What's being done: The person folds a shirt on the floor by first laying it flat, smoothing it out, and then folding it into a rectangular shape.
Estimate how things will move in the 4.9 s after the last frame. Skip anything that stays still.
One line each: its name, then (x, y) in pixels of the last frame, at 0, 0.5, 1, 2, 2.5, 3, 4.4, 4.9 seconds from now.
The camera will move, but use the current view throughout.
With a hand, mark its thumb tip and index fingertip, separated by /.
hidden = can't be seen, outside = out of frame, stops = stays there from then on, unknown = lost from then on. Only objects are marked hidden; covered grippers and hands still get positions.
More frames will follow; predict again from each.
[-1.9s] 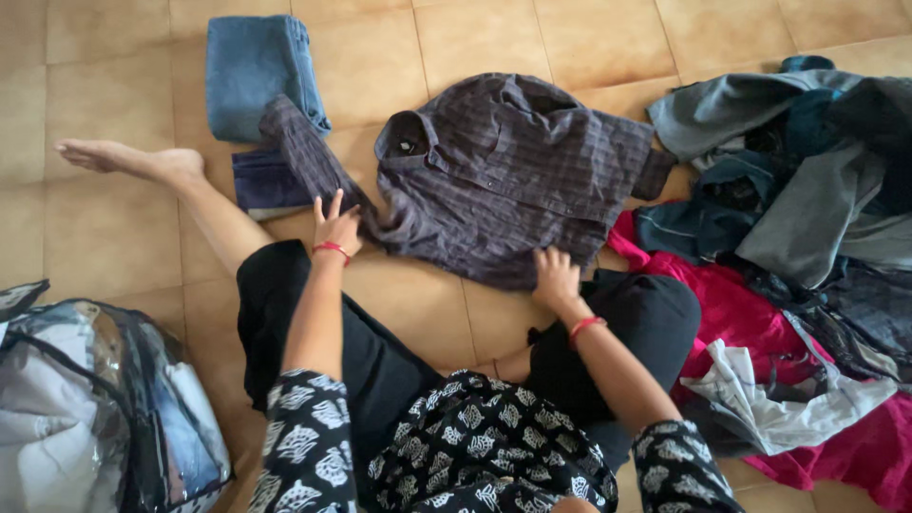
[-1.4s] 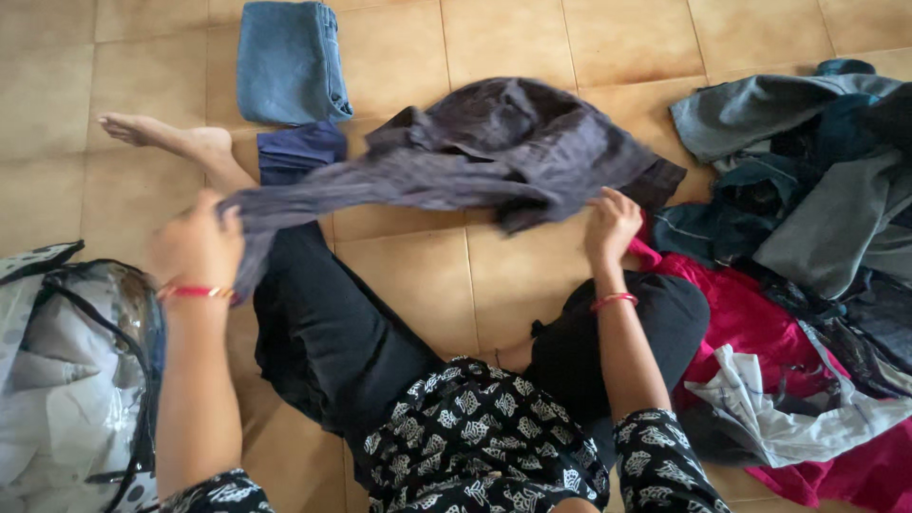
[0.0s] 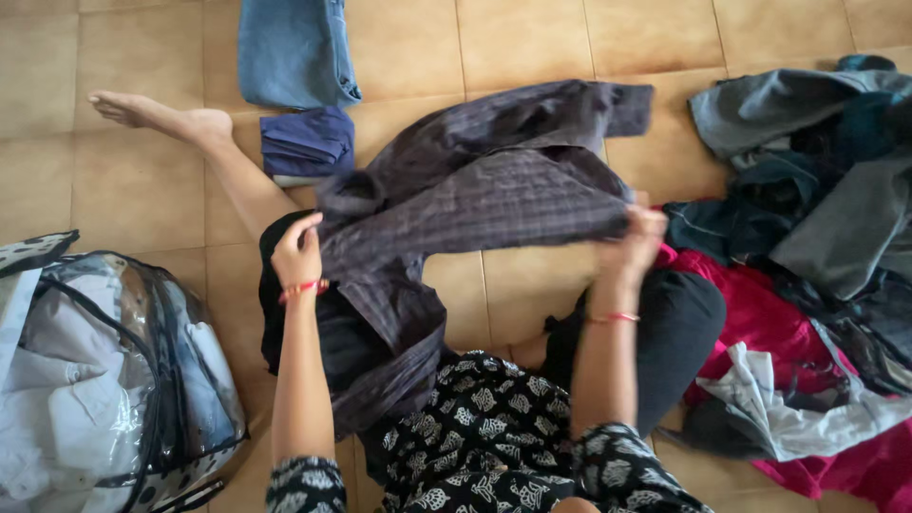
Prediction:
dark purple plaid shirt: (477, 185) (495, 215) (500, 221) (497, 270) (493, 271) (494, 259) (493, 274) (472, 27)
left hand: (313, 228)/(317, 218) (403, 237)/(386, 216) (414, 242)/(397, 223) (401, 177)/(389, 175) (359, 157)/(350, 167) (402, 208)/(387, 181) (372, 206)/(348, 209) outside/(313, 5)
right hand: (642, 209)/(645, 214) (624, 255)/(649, 254) (624, 247)/(649, 220) (618, 199)/(626, 196) (644, 200)/(646, 209) (577, 217)/(598, 186) (608, 215)/(623, 218) unknown

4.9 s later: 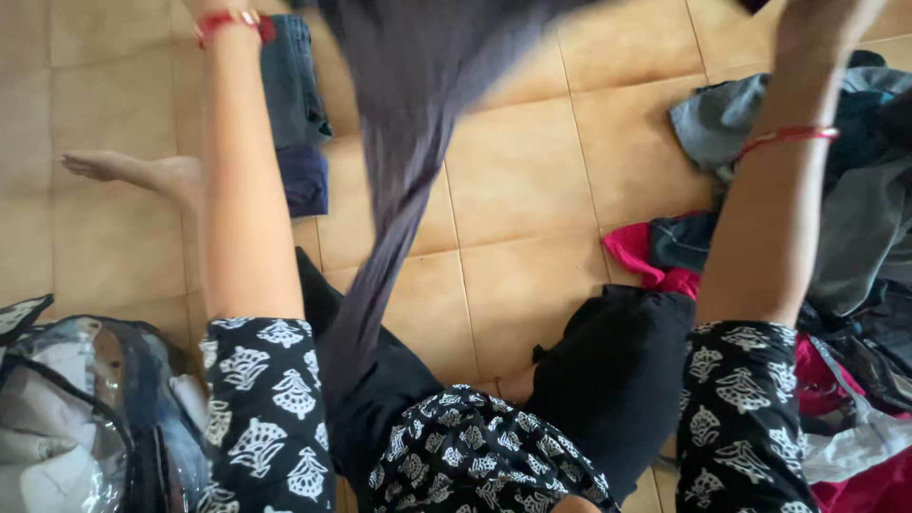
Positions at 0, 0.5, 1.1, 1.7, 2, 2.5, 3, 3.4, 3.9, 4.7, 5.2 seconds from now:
dark purple plaid shirt: (435, 43) (504, 91) (509, 137) (509, 137) (494, 138) (508, 156) (497, 162) (500, 140) (487, 142) (489, 178) (488, 187)
folded navy blue garment: (302, 181) (302, 181) (302, 181) (283, 156) (281, 168) stops
left hand: (276, 32)/(267, 44) (344, 179)/(342, 181) (312, 212)/(282, 200) (318, 199)/(300, 167) (390, 221)/(373, 193) (386, 247)/(373, 219) (376, 254)/(356, 240) (358, 176)/(354, 168) (357, 172)/(345, 183) (362, 208)/(353, 214) (363, 237)/(354, 243)

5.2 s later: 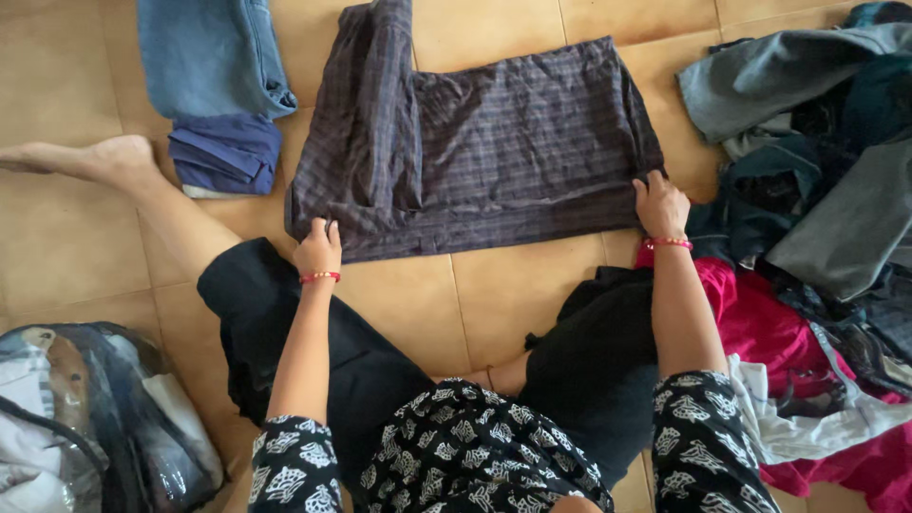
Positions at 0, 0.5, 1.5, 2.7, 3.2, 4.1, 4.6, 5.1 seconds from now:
dark purple plaid shirt: (475, 157) (474, 160) (463, 157) (454, 165) (452, 160) (470, 159) stops
left hand: (335, 222)/(325, 229) (333, 230)/(326, 237) (338, 229)/(331, 231) (347, 223)/(337, 210) (340, 216)/(331, 214) (363, 226)/(361, 219) (374, 250)/(377, 238) (473, 216)/(460, 187)
right hand: (634, 182)/(649, 185) (632, 186)/(646, 186) (562, 184)/(563, 167) unknown

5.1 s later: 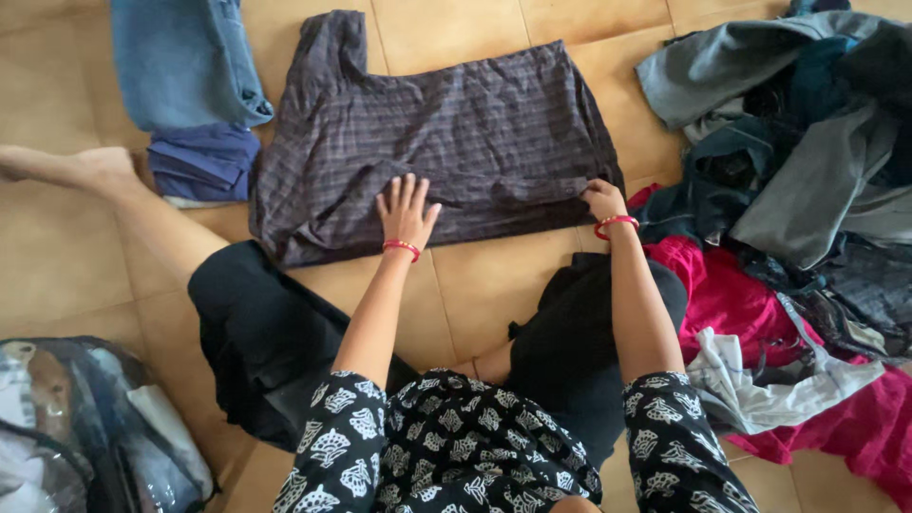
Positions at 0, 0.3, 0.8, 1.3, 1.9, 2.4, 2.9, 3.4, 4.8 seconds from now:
left hand: (437, 208)/(422, 180) (434, 209)/(416, 179) (431, 210)/(413, 182) (347, 237)/(315, 221) (322, 238)/(306, 231) (310, 242)/(305, 237) (321, 240)/(318, 226) (385, 252)/(380, 249) (430, 208)/(404, 176)
right hand: (581, 192)/(578, 186) (588, 184)/(584, 174) (591, 172)/(596, 171) (585, 180)/(594, 171) (594, 181)/(602, 173) (611, 168)/(615, 165) (610, 175)/(619, 167) (572, 191)/(583, 177) (593, 175)/(592, 180)

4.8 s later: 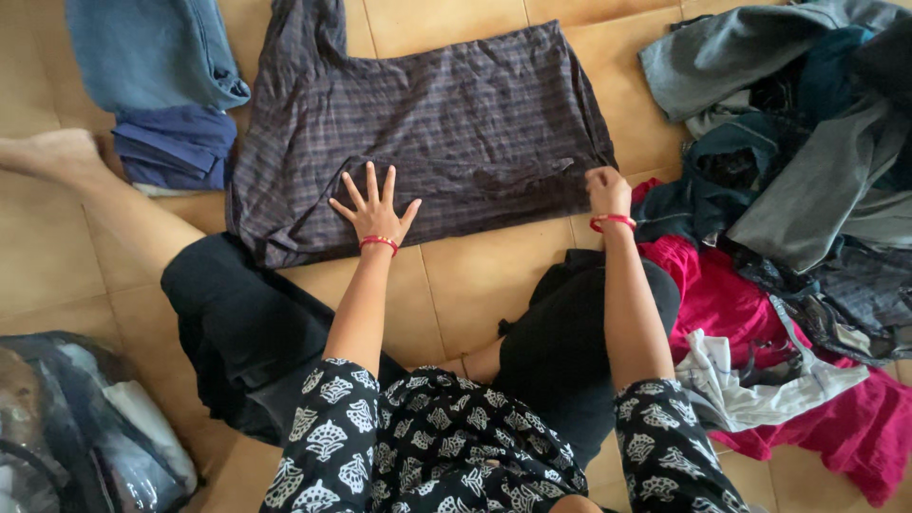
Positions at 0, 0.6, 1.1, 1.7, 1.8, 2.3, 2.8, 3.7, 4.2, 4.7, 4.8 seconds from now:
dark purple plaid shirt: (420, 145) (421, 145) (419, 146) (414, 156) (409, 158) (418, 156) (415, 150) (452, 185) (453, 192) (453, 197) (452, 199)
left hand: (418, 202)/(391, 166) (418, 204)/(391, 168) (417, 206)/(390, 169) (486, 212)/(470, 180) (514, 207)/(505, 178) (340, 229)/(307, 202) (295, 237)/(258, 222) (380, 219)/(374, 205) (357, 176)/(327, 141) (346, 183)/(315, 152) (345, 182)/(315, 151)
right hand: (589, 172)/(588, 177) (557, 180)/(574, 184) (457, 210)/(472, 174) (505, 191)/(534, 159) (506, 194)/(532, 160) (507, 191)/(536, 159) (565, 171)/(587, 148) (526, 178)/(534, 167) (536, 153)/(563, 114) (631, 164)/(649, 144) (646, 165)/(653, 159)

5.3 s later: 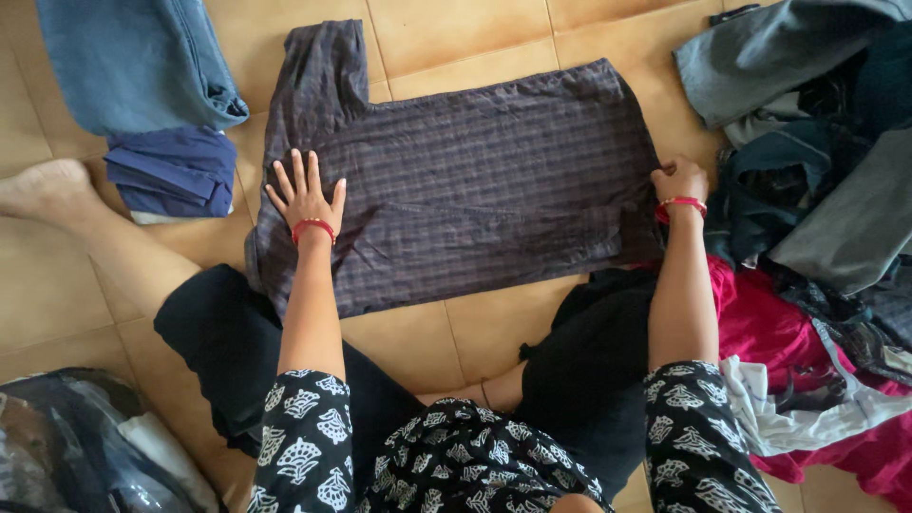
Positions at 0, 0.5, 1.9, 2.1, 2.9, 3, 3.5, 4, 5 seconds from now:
dark purple plaid shirt: (456, 192) (453, 197) (444, 199) (446, 195) (446, 225) (445, 227) (459, 212) (429, 206) (451, 205)
left hand: (342, 183)/(310, 153) (342, 185)/(309, 154) (292, 166)/(242, 160) (278, 157)/(242, 142) (289, 232)/(279, 212) (289, 238)/(282, 214) (277, 204)/(268, 194) (292, 186)/(309, 188) (316, 201)/(309, 187)
right hand: (660, 171)/(667, 165) (655, 171)/(658, 167) (589, 101)/(587, 57) (579, 80)/(570, 44) (606, 162)/(603, 152) (601, 167)/(598, 161) (434, 80)/(437, 103) (392, 83)/(374, 77) (369, 159)/(369, 145)

